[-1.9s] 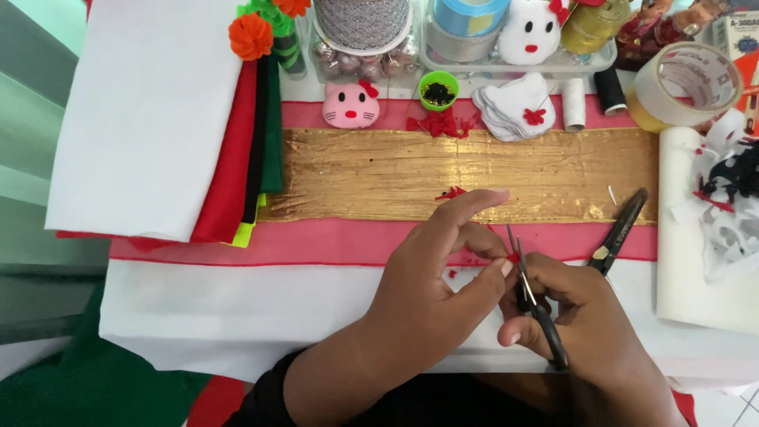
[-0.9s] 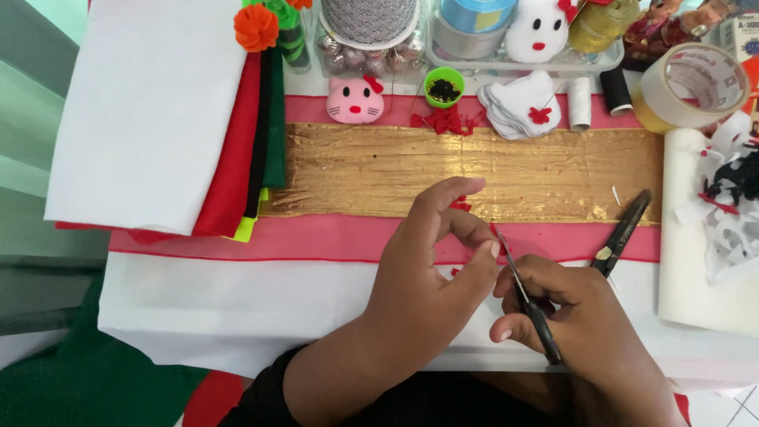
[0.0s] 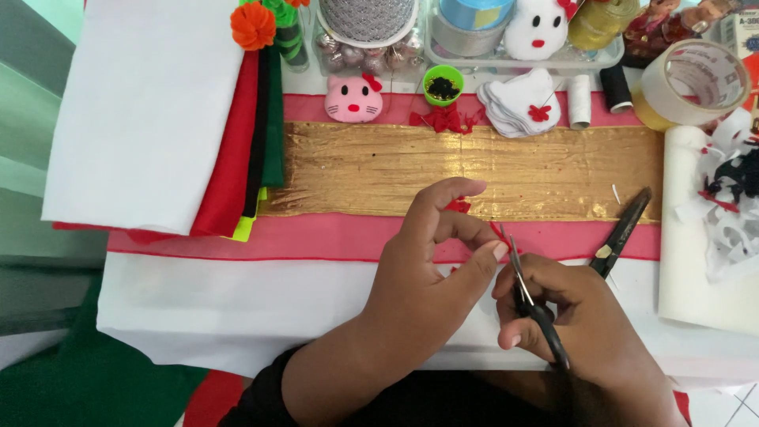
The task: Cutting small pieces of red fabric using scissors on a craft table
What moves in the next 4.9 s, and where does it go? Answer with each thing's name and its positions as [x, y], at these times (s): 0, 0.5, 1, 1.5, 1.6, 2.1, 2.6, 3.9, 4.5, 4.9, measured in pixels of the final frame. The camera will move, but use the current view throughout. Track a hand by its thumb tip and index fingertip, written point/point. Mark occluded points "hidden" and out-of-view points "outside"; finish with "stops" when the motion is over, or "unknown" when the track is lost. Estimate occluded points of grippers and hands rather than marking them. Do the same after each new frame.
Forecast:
black-handled scissors: [525, 297] [528, 296] [528, 295] [532, 293] [550, 282] [605, 273] [610, 272] [531, 296] stops
small red felt piece: [504, 243] [504, 246] [502, 247] [502, 240] [505, 243] [527, 276] [532, 273] [512, 252] [506, 249] [502, 247]
left hand: [496, 249]/[479, 191] [500, 254]/[482, 194] [496, 254]/[480, 195] [496, 251]/[477, 195] [498, 252]/[480, 194] [523, 275]/[526, 211] [532, 283]/[533, 213] [504, 262]/[497, 199] [496, 258]/[489, 194] [487, 258]/[483, 196]
right hand: [495, 336]/[504, 313] [499, 332]/[507, 309] [495, 330]/[506, 304] [493, 323]/[506, 298] [507, 308]/[518, 293] [536, 284]/[569, 267] [544, 276]/[581, 262] [498, 324]/[511, 304] [494, 323]/[505, 301] [493, 325]/[504, 299]

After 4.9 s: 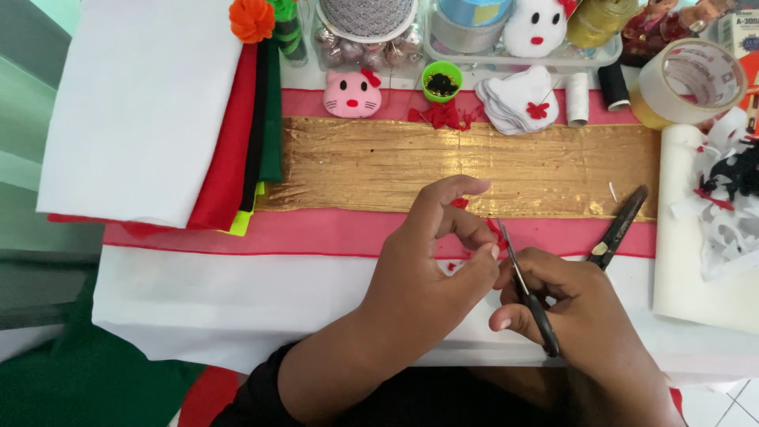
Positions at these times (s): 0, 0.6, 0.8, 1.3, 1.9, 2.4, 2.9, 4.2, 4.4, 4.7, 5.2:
black-handled scissors: [525, 291] [520, 291] [520, 291] [524, 294] [524, 294] [521, 294] [524, 298] [523, 295] [525, 298] [524, 298] [543, 287]
left hand: [485, 253]/[482, 191] [479, 246]/[470, 180] [477, 246]/[469, 179] [480, 243]/[468, 181] [483, 249]/[473, 190] stops
right hand: [491, 320]/[502, 295] [484, 323]/[498, 298] [485, 325]/[497, 298] [493, 327]/[501, 303] [492, 328]/[499, 306] [485, 326]/[498, 305] [492, 331]/[498, 309] [487, 327]/[498, 309] [489, 331]/[501, 311] [487, 329]/[500, 311] [499, 308]/[508, 287]

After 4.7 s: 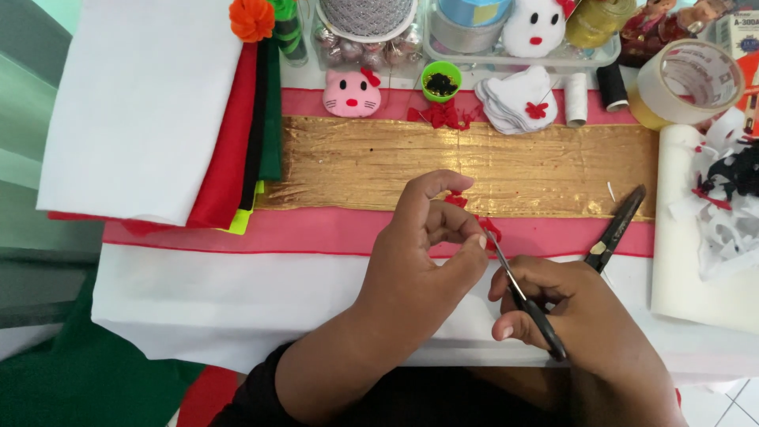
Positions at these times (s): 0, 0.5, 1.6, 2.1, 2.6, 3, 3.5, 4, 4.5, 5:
black-handled scissors: [523, 297] [542, 286] [595, 259] [562, 301] [596, 267] [601, 263] [597, 263] [586, 265] [522, 286] [524, 284]
small red felt piece: [489, 237] [487, 236] [524, 255] [520, 261] [522, 262] [532, 262] [524, 263] [516, 241] stops
left hand: [477, 243]/[468, 191] [479, 239]/[467, 185] [502, 256]/[513, 254] [515, 257]/[508, 256] [517, 251]/[523, 248] [522, 259]/[524, 257] [513, 252]/[517, 254] [501, 246]/[504, 244] [500, 243]/[500, 253] [506, 245]/[502, 255]
right hand: [486, 327]/[499, 309] [498, 306]/[507, 286] [531, 262]/[567, 248] [525, 271]/[540, 271] [527, 277]/[562, 256] [533, 272]/[566, 258] [532, 269]/[566, 255] [534, 283]/[546, 256] [504, 325]/[493, 300] [498, 319]/[493, 291]

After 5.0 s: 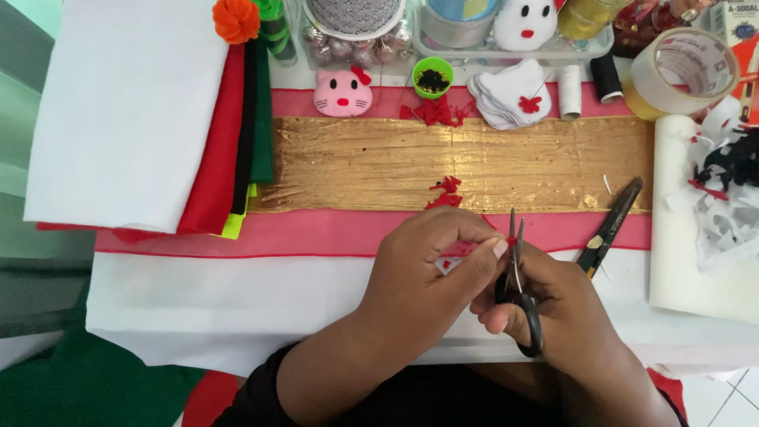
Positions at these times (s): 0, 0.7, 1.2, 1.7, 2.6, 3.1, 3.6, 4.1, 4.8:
small red felt piece: [511, 241] [510, 242] [509, 241] [499, 241] [495, 250] stops
left hand: [497, 245]/[493, 255] [492, 245]/[489, 258] [492, 248]/[491, 257] [478, 246]/[485, 248] [478, 256]/[484, 255] [478, 258]/[481, 261] stops
right hand: [492, 319]/[488, 290] [491, 321]/[494, 298] [482, 316]/[493, 295] [482, 317]/[498, 298] [491, 332]/[501, 311] [496, 336]/[501, 316] [498, 341]/[501, 315] [485, 333]/[495, 304] [484, 335]/[499, 308]

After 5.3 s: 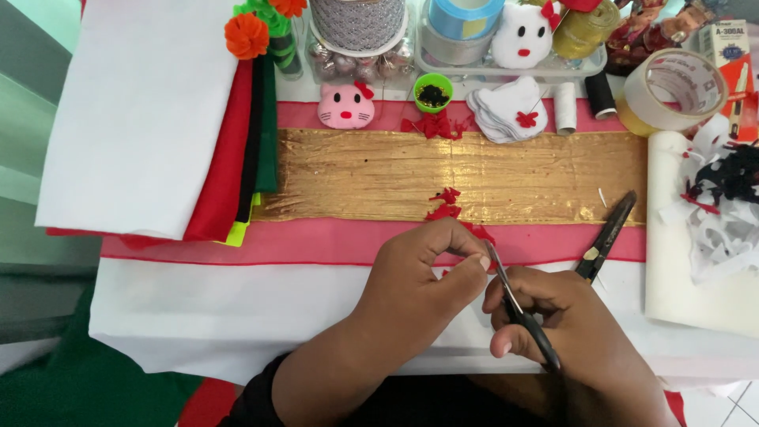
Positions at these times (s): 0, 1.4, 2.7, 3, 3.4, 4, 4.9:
black-handled scissors: [516, 306] [519, 312] [526, 318] [526, 317] [526, 318] [528, 319] [592, 262]
small red felt piece: [491, 263] [492, 265] [493, 276] [493, 275] [497, 276] [497, 276] [511, 268]
left hand: [478, 265]/[479, 276] [476, 264]/[479, 272] [479, 274]/[479, 282] [480, 276]/[479, 281] [483, 273]/[479, 283] [481, 276]/[483, 281] [496, 263]/[493, 272]
right hand: [481, 344]/[495, 321] [501, 353]/[497, 322] [514, 363]/[500, 335] [513, 362]/[503, 334] [499, 361]/[500, 332] [508, 359]/[502, 334] [524, 273]/[557, 251]

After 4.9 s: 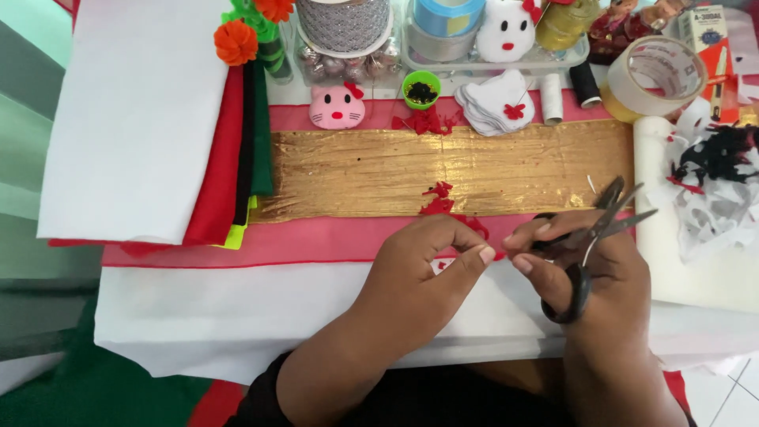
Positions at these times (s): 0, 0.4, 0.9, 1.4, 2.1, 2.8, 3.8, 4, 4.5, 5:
black-handled scissors: [579, 247] [561, 243] [543, 244] [490, 257] [530, 138] [536, 173] [524, 179] [524, 185] [556, 196] [539, 206]
small red felt piece: [498, 255] [498, 260] [479, 257] [481, 230] [484, 192] [462, 215] hidden hidden hidden hidden
left hand: [486, 252]/[484, 261] [488, 253]/[489, 264] [442, 217]/[457, 209] [436, 228]/[446, 216] [450, 231]/[453, 192] [454, 224]/[439, 187] [420, 221]/[410, 203] [418, 222]/[413, 210] [452, 218]/[448, 197] [471, 226]/[461, 205]
right hand: [514, 261]/[545, 238] [511, 261]/[523, 243] [526, 263]/[519, 242] [500, 275]/[493, 246] [496, 189]/[497, 154] [495, 219]/[506, 182] [495, 204]/[495, 186] [487, 191]/[499, 178] [506, 215]/[523, 189] [488, 227]/[507, 200]

